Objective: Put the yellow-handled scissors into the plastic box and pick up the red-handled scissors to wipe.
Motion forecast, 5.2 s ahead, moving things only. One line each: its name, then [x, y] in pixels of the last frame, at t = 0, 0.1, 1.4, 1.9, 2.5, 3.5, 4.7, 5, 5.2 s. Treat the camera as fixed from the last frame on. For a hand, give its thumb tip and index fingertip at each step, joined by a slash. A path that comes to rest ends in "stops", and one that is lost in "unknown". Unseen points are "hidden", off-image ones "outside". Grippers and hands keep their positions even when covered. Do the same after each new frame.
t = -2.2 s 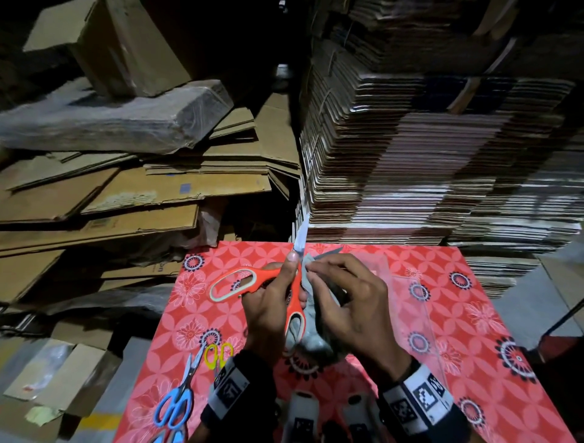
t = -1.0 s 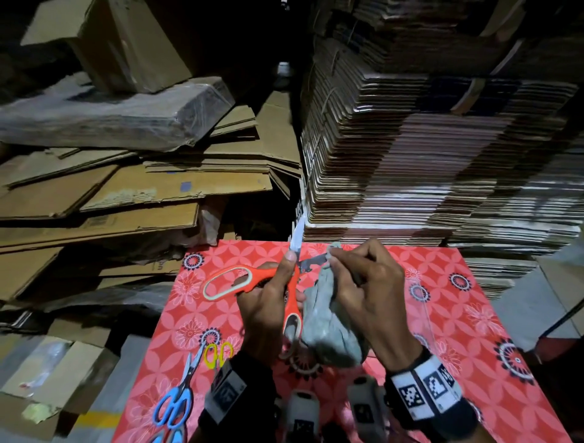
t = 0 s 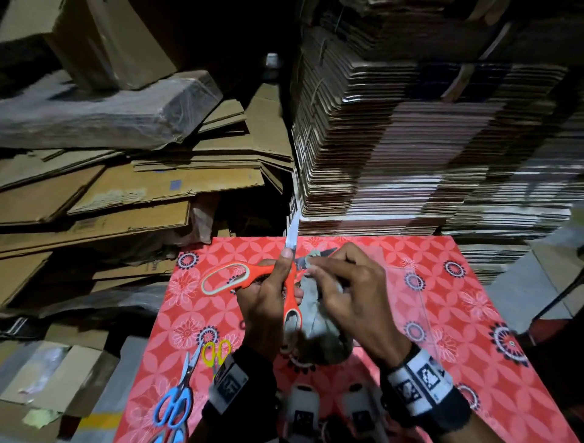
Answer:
grey-green cloth: [320, 316] [330, 307] [338, 301] [327, 304] [330, 315] [325, 327] [322, 313] [335, 306] [323, 305]
left hand: [286, 250]/[293, 275] [290, 253]/[298, 278] [279, 252]/[292, 283] [281, 253]/[294, 282] [290, 250]/[305, 285] [293, 239]/[301, 272] [300, 250]/[304, 282] [287, 247]/[293, 282] [288, 245]/[296, 278]
right hand: [315, 266]/[310, 260] [336, 251]/[331, 243] [349, 252]/[349, 242] [338, 253]/[336, 242] [324, 264]/[321, 253] [333, 272]/[331, 265] [317, 262]/[313, 259] [345, 248]/[339, 244] [321, 259]/[315, 252]

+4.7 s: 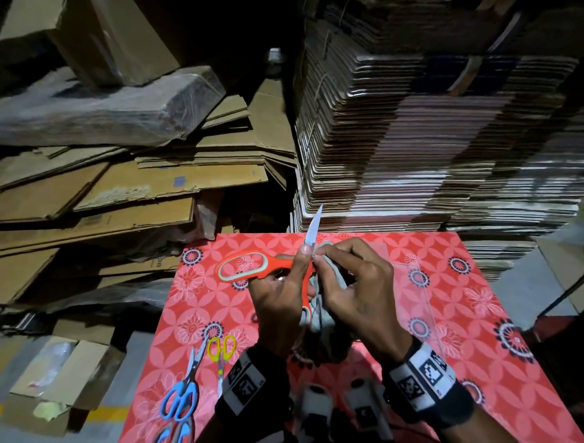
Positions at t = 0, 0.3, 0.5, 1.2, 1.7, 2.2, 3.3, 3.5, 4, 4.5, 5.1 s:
red-handled scissors: [297, 266] [285, 264] [290, 262] [278, 260] [277, 262] [274, 267] [286, 260] [290, 258] [297, 257] [300, 262] [304, 266]
grey-green cloth: [327, 309] [340, 302] [328, 301] [322, 310] [328, 299] [352, 286] [337, 304] [329, 309] [330, 312] [337, 310] [342, 311]
left hand: [305, 246]/[308, 278] [292, 243]/[298, 278] [293, 241]/[301, 274] [283, 239]/[290, 269] [281, 241]/[291, 268] [270, 256]/[283, 272] [291, 250]/[279, 273] [299, 249]/[287, 272] [304, 249]/[290, 269] [310, 255]/[296, 274] [311, 259]/[300, 280]
right hand: [322, 258]/[318, 255] [350, 244]/[344, 239] [326, 254]/[320, 248] [318, 257]/[313, 251] [339, 251]/[337, 244] [353, 245]/[347, 240] [332, 265]/[332, 253] [320, 266]/[318, 258] [322, 269]/[317, 263] [340, 254]/[340, 246] [346, 252]/[359, 244]

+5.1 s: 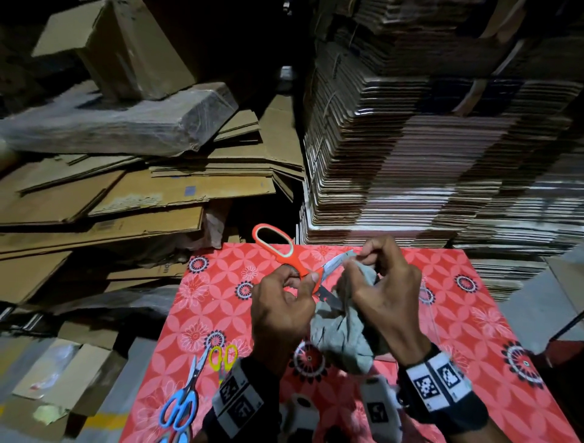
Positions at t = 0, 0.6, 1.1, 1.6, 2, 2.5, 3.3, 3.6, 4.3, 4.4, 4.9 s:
red-handled scissors: [308, 278] [304, 280] [295, 273] [302, 272] [310, 276] stops
grey-green cloth: [344, 324] [344, 326] [340, 311] [329, 315] [334, 325] [344, 320] [334, 325] [337, 326] [337, 328] [348, 325] [338, 325]
left hand: [314, 271]/[304, 291] [309, 275]/[298, 298] [298, 269]/[294, 291] [310, 268]/[304, 289] [315, 274]/[304, 295] [315, 276]/[302, 298] [315, 280]/[300, 299] [315, 278]/[299, 301] stops
right hand: [350, 265]/[362, 258] [350, 261]/[366, 253] [342, 272]/[349, 261] [333, 285]/[329, 267] [335, 281]/[331, 272] [352, 264]/[351, 257] [330, 282]/[325, 275] [336, 279]/[333, 273] [328, 284]/[325, 278] [345, 269]/[343, 263] [332, 278]/[330, 272]

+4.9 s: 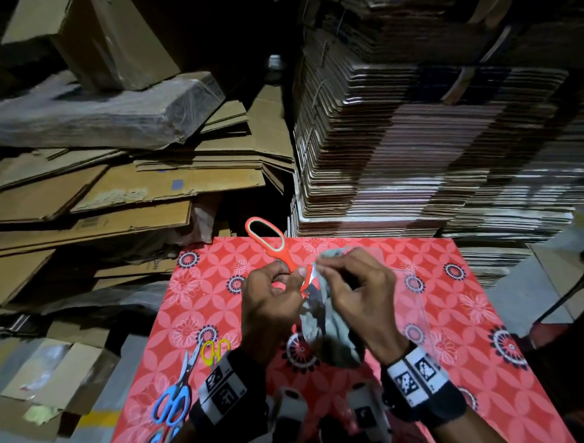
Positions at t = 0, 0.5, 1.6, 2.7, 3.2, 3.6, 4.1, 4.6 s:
grey-green cloth: [328, 316] [337, 308] [325, 317] [346, 308] [337, 306] [332, 310] [326, 310] [339, 301]
left hand: [302, 268]/[287, 292] [301, 267]/[290, 291] [307, 260]/[290, 284] [296, 259]/[286, 287] [298, 257]/[292, 282] [298, 258]/[286, 287] [304, 259]/[297, 285] [300, 260]/[288, 287]
right hand: [323, 270]/[320, 264] [340, 248]/[339, 244] [317, 274]/[314, 269] [363, 240]/[365, 233] [334, 243]/[337, 236] [329, 258]/[338, 246] [321, 266]/[317, 259] [351, 242]/[351, 235]

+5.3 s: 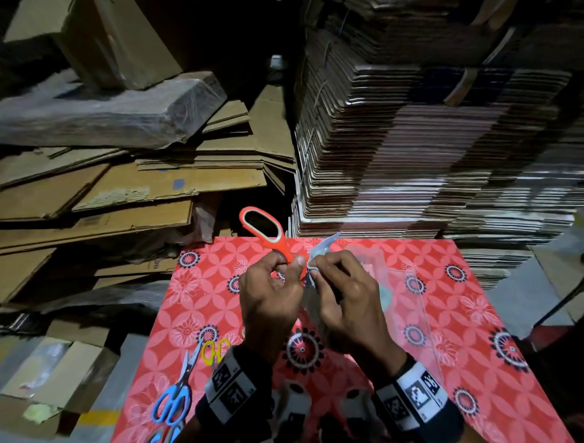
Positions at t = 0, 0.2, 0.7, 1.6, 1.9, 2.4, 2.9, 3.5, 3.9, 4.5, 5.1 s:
red-handled scissors: [296, 261] [294, 257] [293, 259] [289, 261] [285, 254] [289, 257] [299, 260] [298, 265] stops
grey-green cloth: [321, 308] [332, 324] [328, 309] [328, 324] [329, 327] [338, 302] [324, 307] [319, 314] [315, 311] [329, 307] [324, 311]
left hand: [303, 254]/[292, 275] [298, 250]/[289, 273] [299, 250]/[287, 276] [298, 256]/[284, 285] [285, 243]/[272, 271] [295, 249]/[280, 275] [307, 254]/[296, 278] [304, 262]/[288, 288] stops
right hand: [320, 272]/[312, 268] [327, 267]/[319, 264] [323, 251]/[318, 244] [318, 274]/[310, 272] [353, 259]/[350, 253] [344, 262]/[342, 244] [327, 248]/[334, 242] [322, 272]/[318, 259] [321, 269]/[320, 253] [345, 245]/[348, 224] [328, 259]/[330, 234]

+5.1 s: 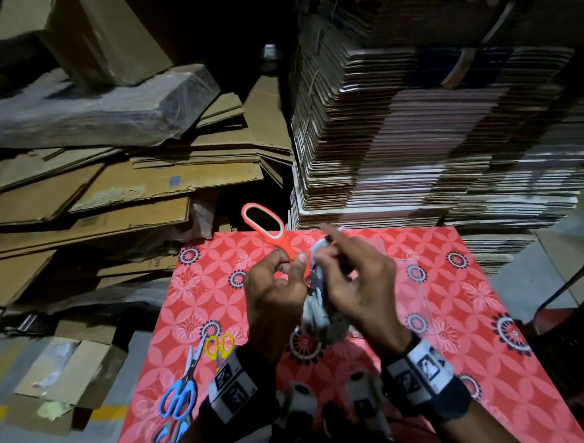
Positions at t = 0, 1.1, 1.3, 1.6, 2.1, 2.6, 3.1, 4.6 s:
left hand: [301, 254]/[290, 281] [299, 243]/[293, 269] [300, 245]/[289, 271] [300, 246]/[293, 266] [306, 249]/[294, 271] [310, 250]/[296, 269] [309, 254]/[293, 276] [301, 249]/[289, 273]
right hand: [326, 251]/[326, 226] [323, 248]/[332, 215] [320, 250]/[327, 223] [319, 250]/[327, 218] [330, 244]/[342, 210] [329, 245]/[336, 215] [335, 240]/[338, 218] [323, 245]/[335, 213]

